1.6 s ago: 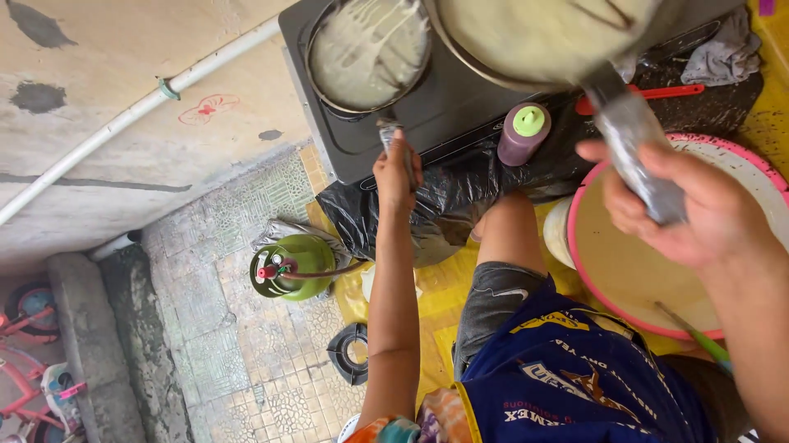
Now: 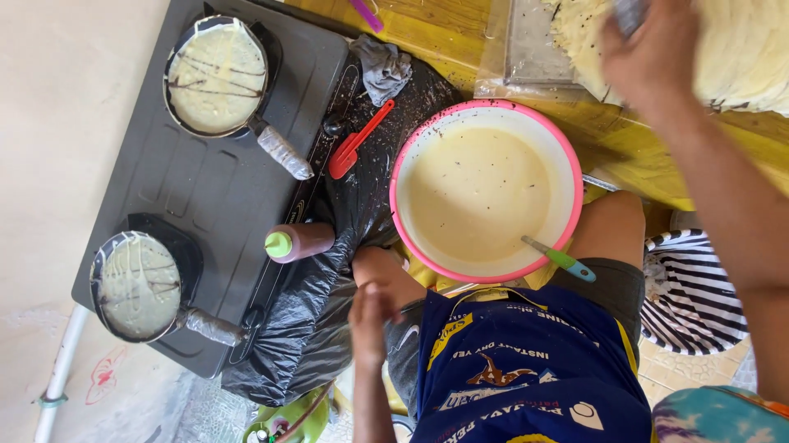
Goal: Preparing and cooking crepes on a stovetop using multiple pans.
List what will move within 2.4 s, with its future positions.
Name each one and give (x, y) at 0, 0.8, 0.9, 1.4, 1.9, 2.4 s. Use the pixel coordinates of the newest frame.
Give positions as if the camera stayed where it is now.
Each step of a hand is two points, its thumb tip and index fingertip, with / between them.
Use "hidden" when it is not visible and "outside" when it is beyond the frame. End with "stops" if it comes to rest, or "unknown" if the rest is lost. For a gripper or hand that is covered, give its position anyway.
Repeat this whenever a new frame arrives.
black frying pan with taped handle: hidden (207, 331) (218, 319) (422, 227) (467, 227) (275, 229)
chocolate squeeze bottle with green cap: (300, 241) (301, 245) (302, 233) (505, 261) (560, 230) (415, 213)
left hand: (371, 292)/(387, 282) (316, 413)/(310, 402) (321, 412)/(320, 399) (423, 329)/(423, 333) (455, 327)/(451, 333) (349, 350)/(345, 342)

